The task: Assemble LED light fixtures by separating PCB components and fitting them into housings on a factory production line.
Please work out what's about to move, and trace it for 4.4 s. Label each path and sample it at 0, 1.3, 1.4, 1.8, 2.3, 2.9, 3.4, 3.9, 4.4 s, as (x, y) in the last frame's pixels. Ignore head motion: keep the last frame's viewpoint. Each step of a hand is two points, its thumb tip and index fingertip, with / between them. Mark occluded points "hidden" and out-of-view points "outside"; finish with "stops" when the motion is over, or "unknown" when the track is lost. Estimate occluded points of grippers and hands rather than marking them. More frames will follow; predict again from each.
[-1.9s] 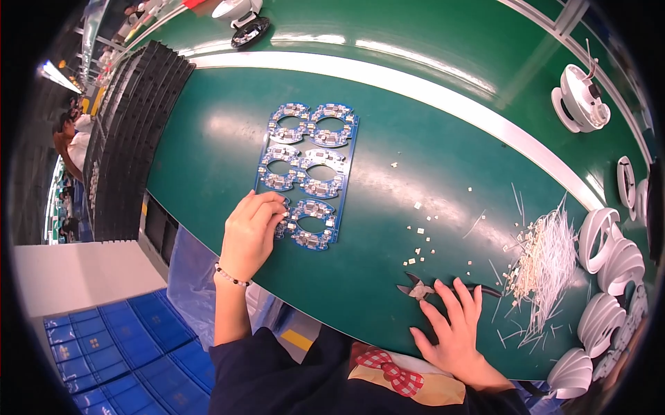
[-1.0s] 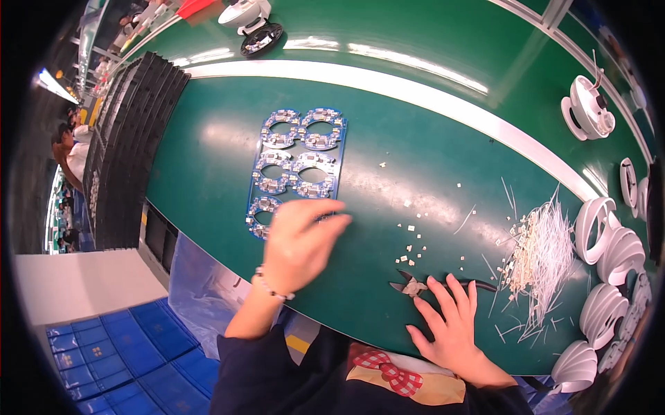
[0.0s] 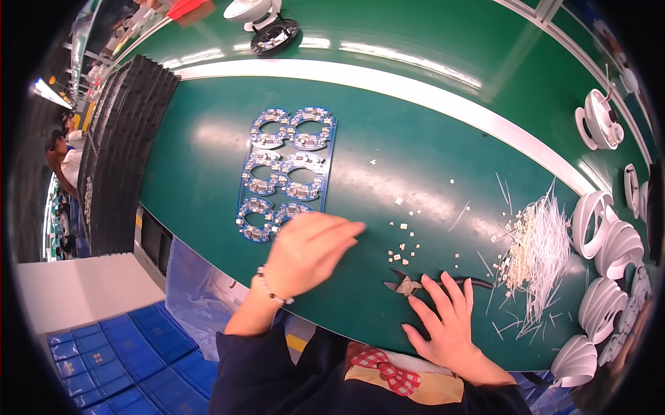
left hand: (349, 240)/(358, 227) (322, 242)/(322, 233) (313, 238)/(311, 230) (309, 237)/(306, 234) (284, 241)/(289, 234) (280, 236)/(280, 234) (279, 226)/(281, 216) (278, 223)/(273, 220) (306, 237)/(315, 227)

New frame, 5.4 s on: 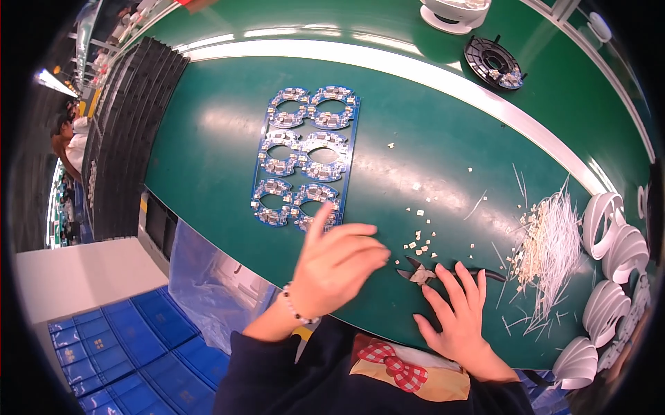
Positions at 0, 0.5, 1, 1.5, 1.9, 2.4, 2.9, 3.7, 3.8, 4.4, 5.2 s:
blue circuit board panel: (304, 155) (304, 155) (305, 157) (307, 154) (312, 153) (324, 157) stops
black disc with circuit board: (492, 63) (492, 63) (492, 63) (492, 63) (492, 63) (492, 63) (492, 63) (492, 63) (492, 63) (592, 155) (584, 149)
white plastic ring housing: (605, 223) (605, 223) (605, 223) (605, 223) (605, 223) (605, 223) (605, 223) (603, 234) (618, 237) (633, 218) (613, 188)
left hand: (373, 261)/(383, 253) (279, 213)/(279, 208) (280, 218)/(279, 216) (252, 204)/(253, 197) (263, 207)/(259, 204) (242, 215)/(249, 189) (247, 187)/(246, 182) (509, 179)/(511, 180) (533, 159)/(532, 157) (583, 130)/(581, 127) (568, 140)/(569, 123)

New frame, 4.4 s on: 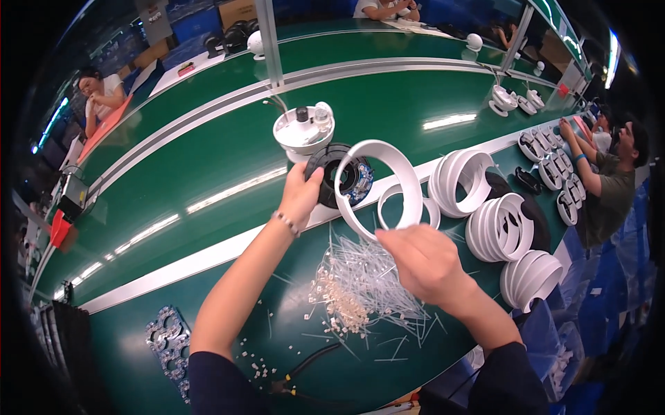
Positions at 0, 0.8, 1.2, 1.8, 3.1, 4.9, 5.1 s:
black and yellow cutting pliers: (284, 386) (284, 386) (284, 386) (284, 386) (284, 386) (427, 227) (430, 236)
black disc with circuit board: (339, 176) (284, 211) (297, 204) (283, 230) (264, 226) (350, 145) (350, 145)
white plastic ring housing: (379, 191) (280, 246) (300, 221) (272, 249) (251, 236) (350, 144) (350, 144)
white fixture base with wires: (304, 131) (304, 131) (304, 131) (304, 131) (304, 131) (409, 96) (384, 76)
left hand: (319, 168)/(321, 166) (252, 240)/(251, 223) (291, 274)/(260, 204) (227, 220)/(270, 203) (216, 228)/(259, 198) (418, 109)/(400, 99) (391, 100)/(381, 82)
right hand: (398, 247)/(383, 232) (294, 293)/(291, 170) (291, 249)/(333, 168) (271, 296)/(304, 185) (233, 270)/(293, 174) (473, 270)/(415, 238) (480, 276)/(407, 249)

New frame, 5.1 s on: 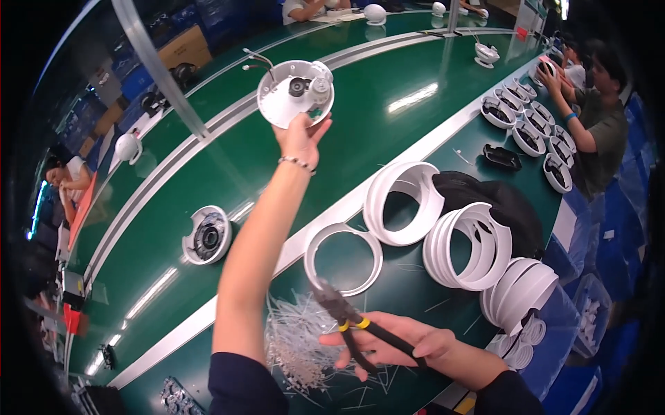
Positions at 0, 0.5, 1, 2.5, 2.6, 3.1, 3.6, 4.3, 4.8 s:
black and yellow cutting pliers: (346, 313) (238, 356) (165, 346) outside outside outside outside stops
white fixture base with wires: (296, 95) (208, 227) (195, 277) (237, 191) stops
black disc with circuit board: (108, 356) (108, 356) (108, 356) (108, 356) (108, 356) (108, 356) (108, 356) (108, 356) (124, 313)
white plastic ring housing: (343, 260) (343, 260) (343, 260) (343, 260) (343, 260) (343, 260) (343, 260) (355, 242) (341, 249)
left hand: (310, 121)/(298, 101) (196, 276)/(187, 233) (182, 330)/(159, 276) (230, 268)/(226, 265) (231, 267)/(230, 267) (240, 263)/(236, 264) (211, 292)/(213, 285) (128, 322)/(113, 317) (115, 314)/(113, 305)
right hand: (420, 349)/(337, 316) (331, 380)/(277, 317) (198, 352)/(206, 335) outside outside outside outside (353, 260)/(359, 243) (337, 273)/(342, 268)

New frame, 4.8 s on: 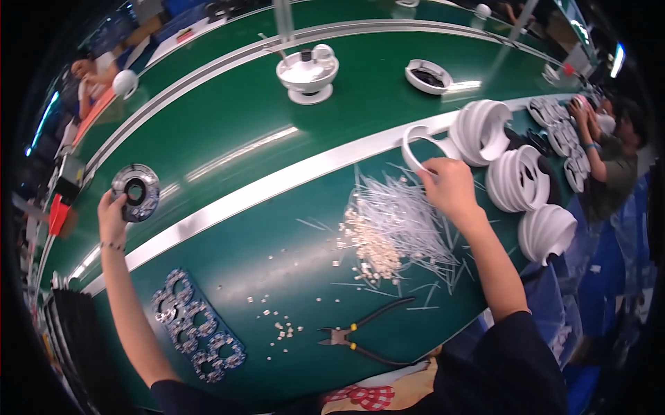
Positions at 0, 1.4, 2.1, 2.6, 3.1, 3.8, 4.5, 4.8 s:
black disc with circuit board: (136, 193) (288, 184) (282, 238) (288, 233) (291, 128) (293, 153) stops
white plastic ring housing: (430, 154) (309, 164) (287, 227) (288, 224) (296, 127) (294, 153) stops
left hand: (123, 193)/(124, 183) (296, 223)/(268, 156) (226, 194)/(279, 175) (242, 199)/(285, 173) (254, 121)/(266, 121) (170, 348)/(169, 358) (215, 375)/(212, 373) (214, 377)/(212, 375)
right hand: (424, 172)/(427, 171) (285, 209)/(334, 133) (291, 278)/(297, 181) (283, 272)/(315, 159) (324, 344)/(306, 307) (363, 400)/(339, 391) stops

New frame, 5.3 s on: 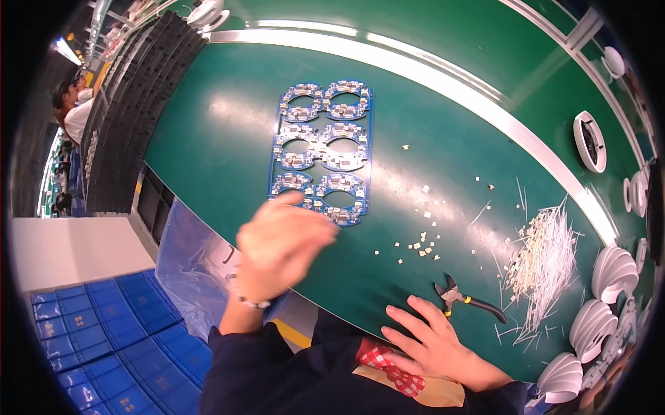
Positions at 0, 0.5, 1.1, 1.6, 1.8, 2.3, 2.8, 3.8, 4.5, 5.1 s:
blue circuit board panel: (322, 148) (317, 148) (323, 146) (323, 145) (323, 145) (323, 145) (322, 153) (191, 95) (181, 88) (181, 88)
left hand: (330, 236)/(333, 234) (267, 189)/(268, 182) (272, 197)/(272, 195) (316, 195)/(323, 186) (290, 189)/(286, 183) (309, 182)/(308, 182) (310, 184)/(279, 146) (218, 91)/(207, 84) (111, 123)/(99, 135) (78, 127)/(77, 147)

